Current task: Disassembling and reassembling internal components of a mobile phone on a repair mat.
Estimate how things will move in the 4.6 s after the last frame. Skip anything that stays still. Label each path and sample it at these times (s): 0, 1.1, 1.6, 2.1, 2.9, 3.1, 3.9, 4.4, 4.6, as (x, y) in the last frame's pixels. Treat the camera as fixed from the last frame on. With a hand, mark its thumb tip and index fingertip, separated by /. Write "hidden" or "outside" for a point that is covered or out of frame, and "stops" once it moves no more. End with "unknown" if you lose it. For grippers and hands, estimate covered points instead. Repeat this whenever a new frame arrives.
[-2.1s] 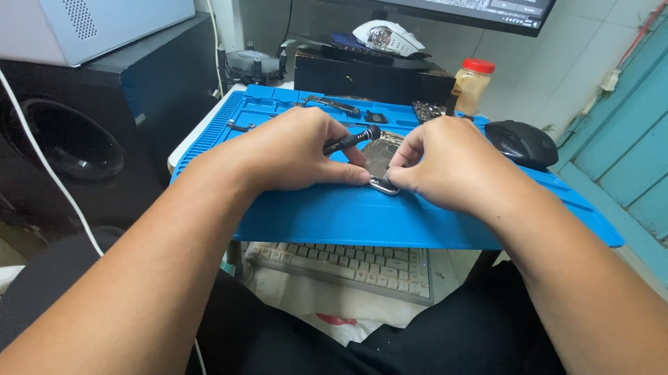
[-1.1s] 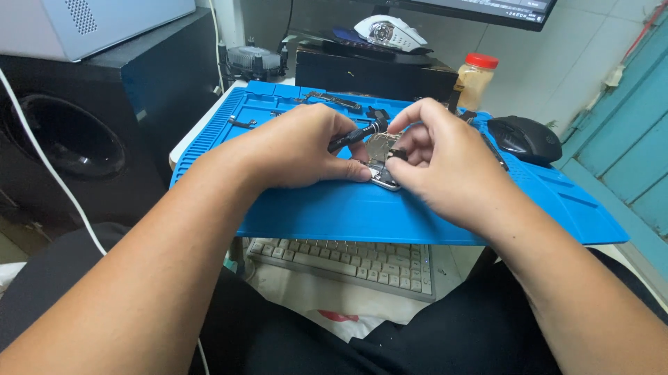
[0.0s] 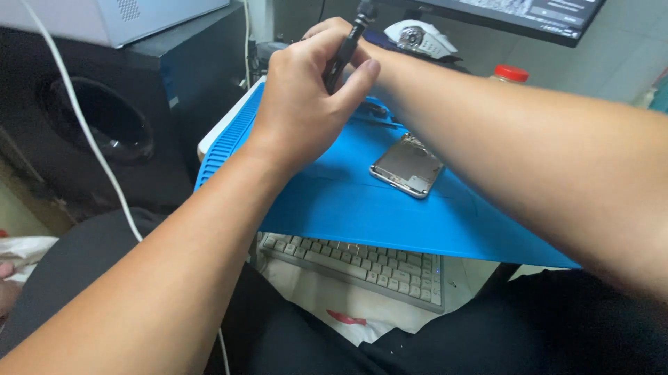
black precision screwdriver: (344, 52) (302, 41) (356, 79) (358, 82) (375, 101) (381, 113) (389, 125) stops
small black speaker module: (414, 123) (414, 123) (402, 120) (403, 120) (441, 107) (437, 111) (442, 114) stops
left hand: (370, 64)/(364, 72) (302, 14)/(315, 45) (373, 67)/(369, 80) (377, 72)/(371, 81) (405, 107)/(398, 104) (400, 120)/(394, 114) (404, 124)/(392, 128) (406, 123)/(390, 136) (406, 126)/(391, 136)
right hand: (311, 39)/(317, 37) (439, 115)/(427, 98) (408, 124)/(407, 119) (409, 127)/(409, 122) (432, 119)/(434, 92) (425, 126)/(426, 95) (436, 123)/(436, 102) stops

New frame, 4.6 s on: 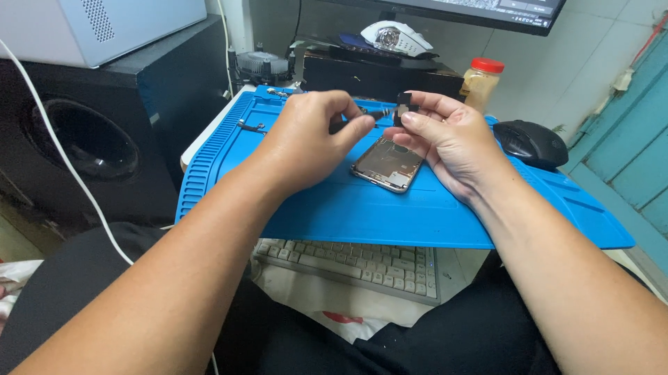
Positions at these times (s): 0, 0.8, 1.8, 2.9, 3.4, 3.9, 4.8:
left hand: (373, 121)/(361, 133) (374, 118)/(362, 141) (372, 126)/(363, 133) (379, 138)/(366, 129) (373, 128)/(356, 149) (379, 137)/(370, 125) (377, 133)/(370, 136)

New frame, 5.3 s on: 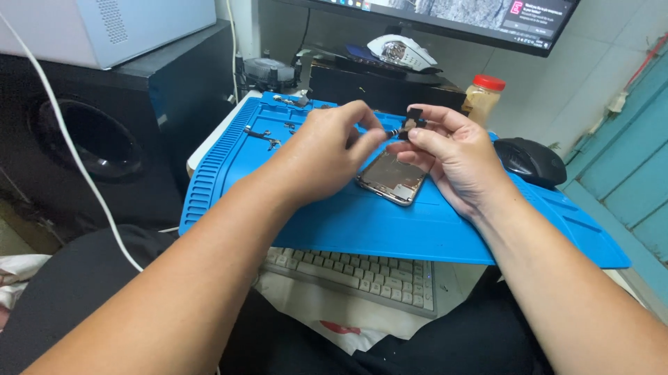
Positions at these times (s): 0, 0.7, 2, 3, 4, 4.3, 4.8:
black precision screwdriver: (376, 136) (370, 138) (373, 138) (368, 138) (363, 108) (353, 97) (362, 96)
silver phone housing: (395, 176) (395, 176) (395, 176) (395, 176) (395, 176) (395, 176) (409, 183)
small black speaker module: (412, 123) (412, 125) (410, 127) (408, 126) (371, 123) stops
left hand: (383, 132)/(378, 141) (386, 138)/(382, 153) (383, 139)/(377, 156) (382, 137)/(372, 151) (366, 110)/(359, 125) (358, 99)/(356, 116) (356, 99)/(362, 107)
right hand: (410, 134)/(408, 108) (411, 134)/(407, 111) (410, 135)/(406, 111) (409, 135)/(408, 114) (403, 118)/(384, 110) (385, 139)/(412, 161) (367, 180)/(414, 153)

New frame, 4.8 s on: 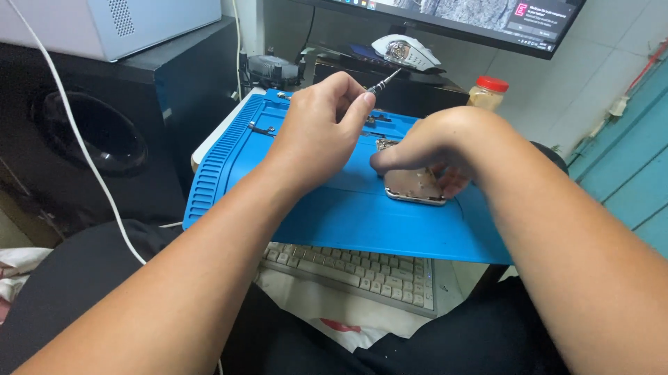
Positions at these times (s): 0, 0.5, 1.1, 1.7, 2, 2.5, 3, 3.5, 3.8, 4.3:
black precision screwdriver: (368, 92) (366, 90) (365, 88) (371, 92) (372, 98) (372, 99) (374, 97) (369, 98) (369, 95) (349, 63)
silver phone housing: (413, 179) (431, 155) (374, 106) (385, 115) stops
black phone frame: (448, 146) (448, 146) (448, 146) (448, 146) (448, 146) (448, 144) (447, 145) (450, 113) (443, 82) (450, 72)
left hand: (363, 94)/(369, 103) (369, 93)/(366, 111) (367, 92)/(364, 109) (377, 95)/(370, 113) (376, 101)/(371, 117) (376, 101)/(371, 119) (378, 100)/(372, 119) (374, 100)/(369, 119) (372, 99)/(368, 113) (351, 70)/(349, 86)
right hand: (372, 176)/(418, 150) (399, 152)/(448, 167) (364, 115)/(388, 117) (448, 128)/(494, 107) (421, 134)/(475, 114) (431, 128)/(467, 119) (427, 137)/(451, 127) (434, 107)/(465, 84) (432, 85)/(460, 54) (431, 78)/(431, 52)

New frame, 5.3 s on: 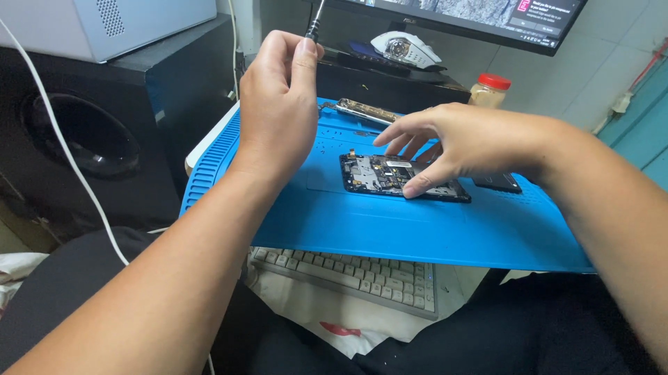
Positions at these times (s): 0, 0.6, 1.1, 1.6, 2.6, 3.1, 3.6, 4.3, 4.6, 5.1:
black precision screwdriver: (311, 36) (346, 82) (316, 83) (336, 101) (331, 123) (333, 129) (333, 133) (338, 137) stops
phone circuit board: (392, 173) (391, 149) (393, 134) (378, 139) (371, 168) stops
left hand: (307, 42)/(318, 58) (359, 91)/(367, 125) (376, 111)/(370, 77) (371, 152)/(361, 132) (359, 165)/(353, 155) (360, 176)/(354, 160) (360, 179)/(355, 161) (364, 181)/(362, 162) stops
right hand: (406, 196)/(374, 152) (395, 171)/(394, 115) (392, 164)/(411, 91) (387, 155)/(389, 86) (398, 192)/(384, 187) (404, 199)/(381, 189) stops

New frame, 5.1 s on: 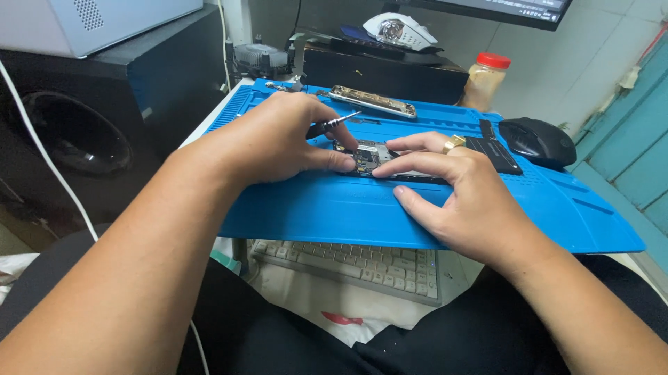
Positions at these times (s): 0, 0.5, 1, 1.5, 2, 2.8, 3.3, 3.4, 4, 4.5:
black precision screwdriver: (326, 126) (322, 118) (321, 118) (317, 121) (310, 99) (316, 113) (321, 117) (316, 109) (339, 123) (332, 106)
left hand: (354, 169)/(357, 151) (352, 169)/(343, 153) (349, 167)/(341, 155) (348, 166)/(339, 157) (320, 120)/(328, 126) (339, 157)/(331, 160) (341, 162)/(330, 163) (333, 152)/(330, 157) (328, 153)/(334, 162) (350, 129)/(330, 139)
right hand: (398, 189)/(374, 177) (398, 189)/(373, 176) (398, 189)/(374, 176) (396, 190)/(373, 176) (379, 177)/(372, 131) (380, 181)/(355, 153) (380, 182)/(355, 155) (380, 182)/(362, 158) (380, 181)/(363, 159) (383, 183)/(387, 134)

